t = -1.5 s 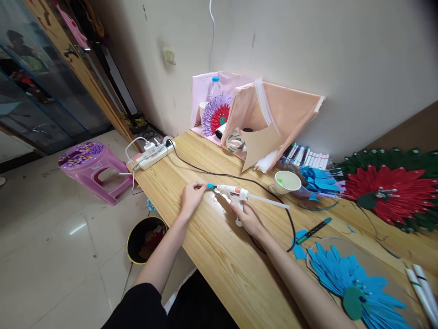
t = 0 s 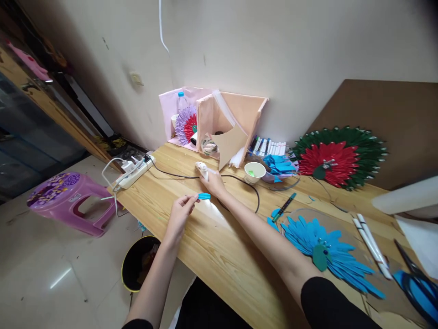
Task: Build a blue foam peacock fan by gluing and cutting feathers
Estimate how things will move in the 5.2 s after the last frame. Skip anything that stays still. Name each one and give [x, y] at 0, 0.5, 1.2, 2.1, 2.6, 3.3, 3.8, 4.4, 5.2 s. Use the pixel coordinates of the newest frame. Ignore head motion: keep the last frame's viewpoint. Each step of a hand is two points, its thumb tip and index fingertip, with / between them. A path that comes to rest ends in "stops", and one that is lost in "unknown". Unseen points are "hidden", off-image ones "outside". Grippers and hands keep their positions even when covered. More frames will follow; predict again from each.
small blue feather piece: [204, 196] [302, 212] [325, 231] [327, 234] stops
left hand: [200, 194]/[200, 201] [299, 207]/[294, 211] [324, 224]/[314, 226] [330, 232]/[320, 234] [327, 231]/[320, 234] [328, 233]/[321, 236] [327, 233]/[320, 236] [331, 238]/[325, 236] [327, 233]/[322, 232]
right hand: [201, 177]/[202, 176] [332, 231]/[331, 230] [337, 240]/[335, 236] [337, 242]/[333, 237] [336, 242]/[332, 238] [337, 242]/[334, 239] [337, 245]/[333, 241] stops

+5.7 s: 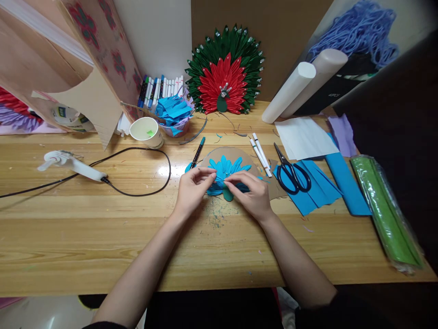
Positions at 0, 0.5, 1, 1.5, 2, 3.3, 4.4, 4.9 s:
left hand: [218, 175]/[216, 173] [217, 173]/[213, 171] [221, 179]/[216, 172] [224, 182]/[220, 173] [221, 181]/[220, 173] [219, 176]/[218, 186] [218, 177]/[220, 183] [215, 172]/[215, 187]

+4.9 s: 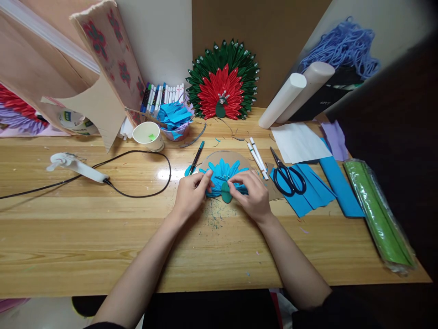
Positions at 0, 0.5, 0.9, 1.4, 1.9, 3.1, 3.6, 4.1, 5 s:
white hot glue gun: [77, 165] [77, 165] [77, 165] [71, 174] [88, 194] [93, 194] [95, 191] [72, 171] [78, 171]
small blue feather piece: [216, 179] [212, 184] [125, 196] [71, 199] [66, 199] [70, 198] [70, 198] [46, 216] [173, 186]
left hand: [214, 174]/[214, 189] [210, 177]/[209, 192] [116, 199]/[126, 204] [60, 201]/[76, 200] [54, 203]/[72, 202] [60, 201]/[74, 200] [57, 202]/[72, 201] [27, 226]/[46, 219] [170, 189]/[170, 184]
right hand: [230, 183]/[229, 184] [229, 189]/[227, 189] [195, 192]/[195, 192] [78, 182]/[86, 180] [92, 204]/[103, 200] [96, 203]/[102, 197] [97, 200]/[108, 197] [73, 178]/[82, 179] [204, 187]/[203, 186]

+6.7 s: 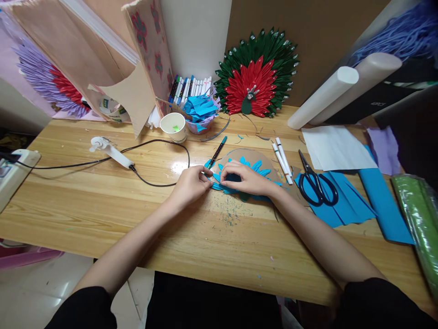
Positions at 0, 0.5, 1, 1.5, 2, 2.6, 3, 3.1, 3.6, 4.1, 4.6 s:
small blue feather piece: [216, 183] [219, 184] [221, 185] [223, 186] [224, 187] [220, 186] hidden hidden hidden hidden hidden
small blue feather piece: hidden hidden hidden hidden hidden hidden [202, 178] [202, 178] [202, 179] [232, 175] [241, 179]
left hand: [214, 183]/[213, 177] [218, 182]/[214, 177] [217, 188]/[219, 188] [219, 187]/[218, 189] [221, 187]/[219, 189] [213, 187]/[214, 187] [200, 173]/[200, 173] [200, 176]/[197, 173] [199, 175]/[196, 174] [233, 172]/[231, 164] [242, 178]/[238, 183]
right hand: [223, 184]/[224, 185] [222, 185]/[222, 184] [223, 180]/[221, 179] [223, 179]/[221, 179] [223, 179]/[222, 180] [227, 172]/[225, 174] [230, 166]/[228, 171] [230, 165]/[228, 170] [228, 168]/[227, 174] [239, 173]/[236, 172] [247, 178]/[242, 179]

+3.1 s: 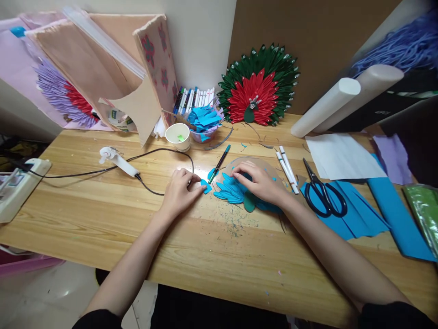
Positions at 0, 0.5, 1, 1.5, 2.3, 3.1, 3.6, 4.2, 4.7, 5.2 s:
small blue feather piece: [206, 186] [206, 187] [237, 185] [246, 189] [243, 192] [242, 193] [243, 194] [244, 195] [243, 193] [239, 193]
left hand: [204, 185]/[201, 182] [203, 184]/[200, 183] [238, 183]/[235, 173] [247, 188]/[243, 193] [243, 192]/[244, 194] [244, 191]/[243, 197] [241, 193]/[244, 192] [241, 194]/[240, 195] [245, 195]/[245, 197] [239, 190]/[240, 198]
right hand: [234, 175]/[232, 179] [232, 178]/[232, 184] [243, 184]/[240, 182] [251, 188]/[247, 189] [248, 191]/[245, 191] [249, 195]/[243, 191] [249, 193]/[245, 192] [252, 193]/[248, 191] [251, 197]/[244, 195] [248, 200]/[239, 196]

